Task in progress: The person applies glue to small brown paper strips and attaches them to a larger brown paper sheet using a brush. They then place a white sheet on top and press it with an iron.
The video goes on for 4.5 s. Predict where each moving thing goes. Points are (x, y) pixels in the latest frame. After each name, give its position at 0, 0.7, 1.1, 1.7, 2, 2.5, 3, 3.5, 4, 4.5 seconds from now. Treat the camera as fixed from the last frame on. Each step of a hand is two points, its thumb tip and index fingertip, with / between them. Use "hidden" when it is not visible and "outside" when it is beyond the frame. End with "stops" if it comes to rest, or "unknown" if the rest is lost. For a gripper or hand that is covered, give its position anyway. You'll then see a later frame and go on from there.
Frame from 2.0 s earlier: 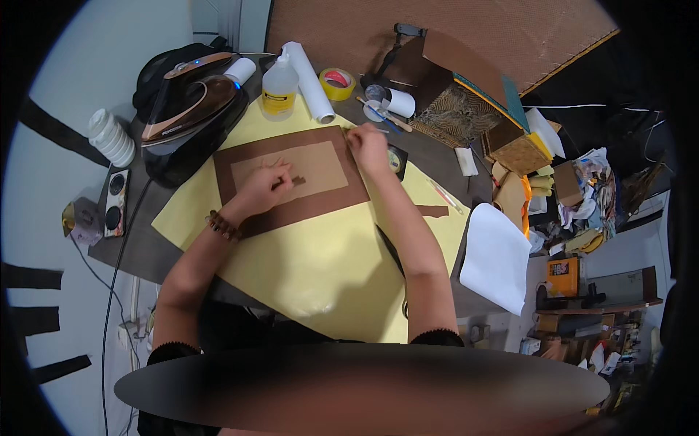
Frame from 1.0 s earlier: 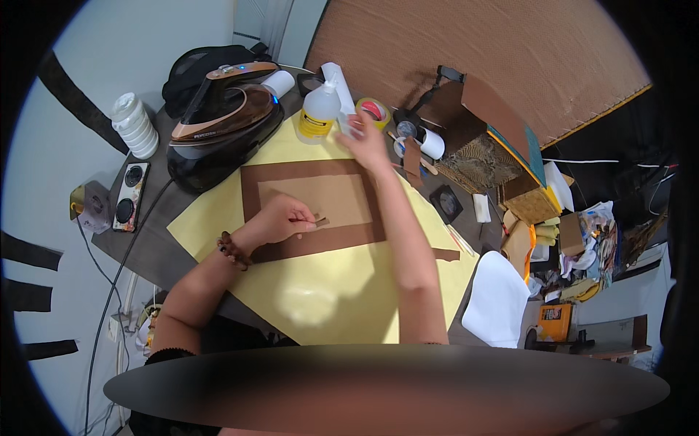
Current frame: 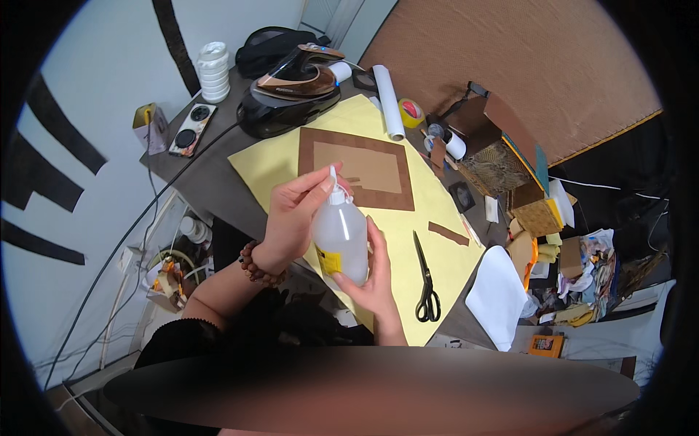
clear glue bottle with yellow label: (341, 238) (335, 259) (332, 271) (325, 283) (319, 290) (362, 265) (346, 277) (434, 248) (405, 158) (398, 149)
left hand: (326, 183)/(342, 164) (320, 220)/(330, 202) (325, 227)/(340, 211) (289, 241)/(282, 246) (269, 252)/(260, 266) (178, 263)/(185, 276) (274, 289)/(265, 242) (393, 266)/(399, 249) (321, 185)/(335, 180) (318, 189)/(334, 189)
right hand: (331, 275)/(369, 217) (315, 286)/(364, 242) (314, 306)/(348, 245) (322, 311)/(345, 256) (322, 316)/(335, 258) (349, 298)/(382, 248) (345, 311)/(372, 261) (422, 256)/(444, 225) (392, 159)/(409, 145) (381, 156)/(399, 140)

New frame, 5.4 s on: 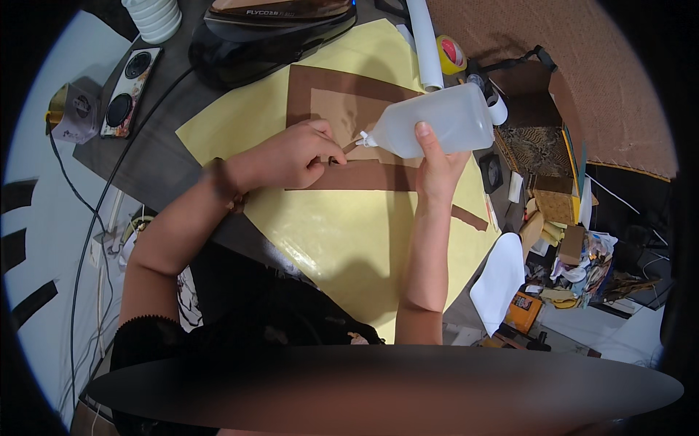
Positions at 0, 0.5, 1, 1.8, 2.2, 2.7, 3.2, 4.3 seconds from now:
clear glue bottle with yellow label: (433, 121) (425, 123) (425, 124) (437, 120) (436, 119) (447, 120) (425, 79) (407, 42)
right hand: (417, 121)/(442, 103) (409, 120)/(433, 106) (410, 120)/(435, 109) (421, 116)/(448, 107) (420, 114)/(443, 105) (432, 114)/(460, 109) (434, 89)/(408, 75) (462, 90)/(463, 87)

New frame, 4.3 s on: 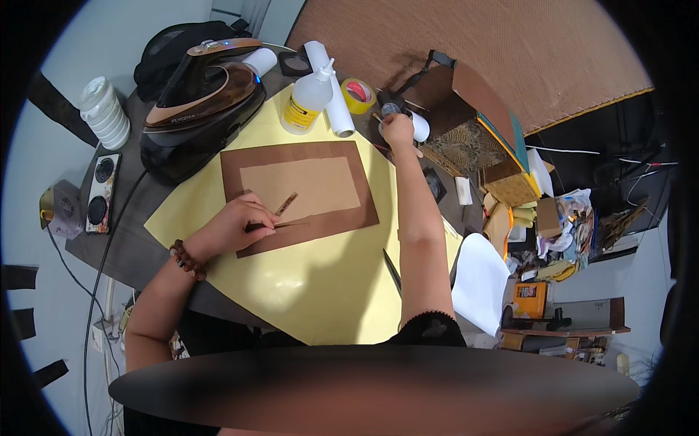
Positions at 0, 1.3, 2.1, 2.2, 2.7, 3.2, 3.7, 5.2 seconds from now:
blue-handled paintbrush: (384, 116) (328, 178) (322, 179) (339, 170) (333, 176) (325, 187) (339, 172) (347, 217)
right hand: (385, 121)/(386, 118) (306, 191)/(306, 190) (301, 192)/(300, 194) (319, 175)/(319, 176) (310, 185)/(311, 186) (304, 199)/(303, 200) (314, 182)/(313, 183) (315, 214)/(326, 209)

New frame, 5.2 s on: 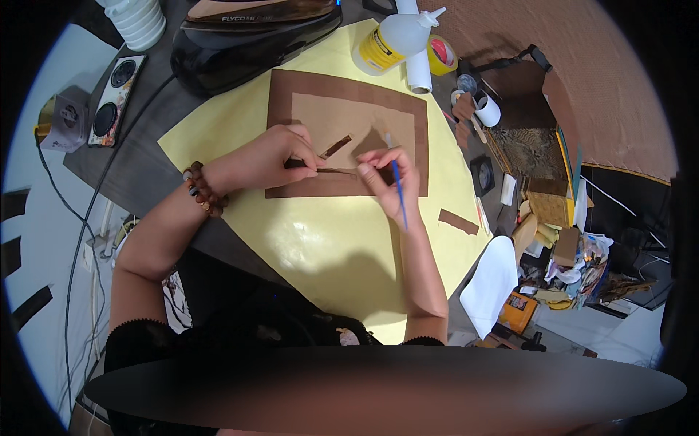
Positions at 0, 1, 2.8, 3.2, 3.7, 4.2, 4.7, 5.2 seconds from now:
blue-handled paintbrush: (398, 180) (385, 157) (362, 185) (362, 183) (360, 189) (364, 187) (368, 182) (367, 181)
right hand: (363, 165)/(377, 164) (353, 143)/(369, 141) (346, 167)/(351, 171) (347, 164)/(354, 171) (338, 178)/(348, 181) (341, 176)/(357, 180) (346, 170)/(362, 174) (342, 172)/(355, 173)

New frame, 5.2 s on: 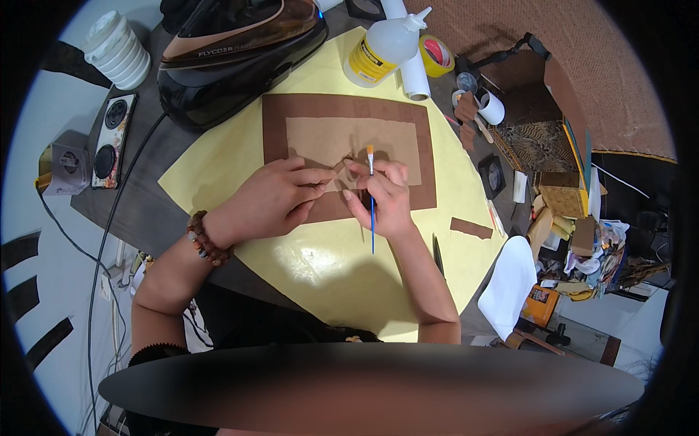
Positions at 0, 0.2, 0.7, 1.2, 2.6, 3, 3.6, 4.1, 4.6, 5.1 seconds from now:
narrow folded brown paper strip: (337, 168) (335, 170) (339, 166) (340, 165) (333, 164) (333, 147) (364, 181) (383, 199) (381, 197) (362, 164)
blue-handled paintbrush: (372, 198) (368, 201) (371, 198) (371, 195) (403, 150) (416, 163) (442, 217) (455, 238) (452, 232) (443, 196)
left hand: (307, 203)/(323, 192) (306, 203)/(323, 190) (311, 210)/(331, 184) (314, 215)/(334, 183) (305, 191)/(319, 185) (308, 158)/(316, 148) (324, 185)/(332, 176) (364, 203)/(363, 201) (362, 198)/(359, 203) (351, 169)/(347, 176)
right hand: (347, 191)/(360, 191) (344, 195)/(356, 192) (348, 189)/(362, 188) (348, 187)/(362, 185) (400, 144)/(393, 126) (393, 145)/(393, 136) (394, 183)/(407, 165) (405, 200)/(422, 186) (405, 194)/(417, 187) (410, 166)/(415, 159)

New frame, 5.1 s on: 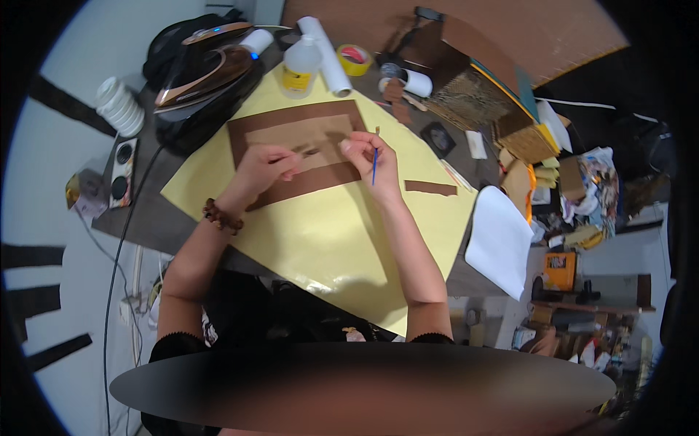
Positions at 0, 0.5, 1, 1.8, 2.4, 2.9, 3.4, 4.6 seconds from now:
clear glue bottle with yellow label: (300, 68) (300, 68) (300, 68) (298, 66) (357, 117) (301, 99) (314, 97) (289, 115)
narrow folded brown paper strip: (307, 154) (291, 147) (293, 153) (294, 167) (293, 158) stops
blue-handled paintbrush: (376, 157) (414, 112) (385, 82) (385, 96) hidden hidden hidden hidden
left hand: (299, 159)/(299, 166) (278, 153)/(278, 157) (281, 156)/(279, 160) (282, 161)/(279, 162) (281, 157)/(279, 156) (278, 157)/(277, 155) (280, 155)/(280, 153) (277, 158)/(274, 156)
right hand: (346, 145)/(351, 140) (412, 131)/(414, 126) (377, 97)/(380, 87) (290, 88)/(315, 64) (387, 139)/(399, 103) (317, 109)/(328, 55) (317, 113)/(335, 87) (295, 122)/(319, 99)

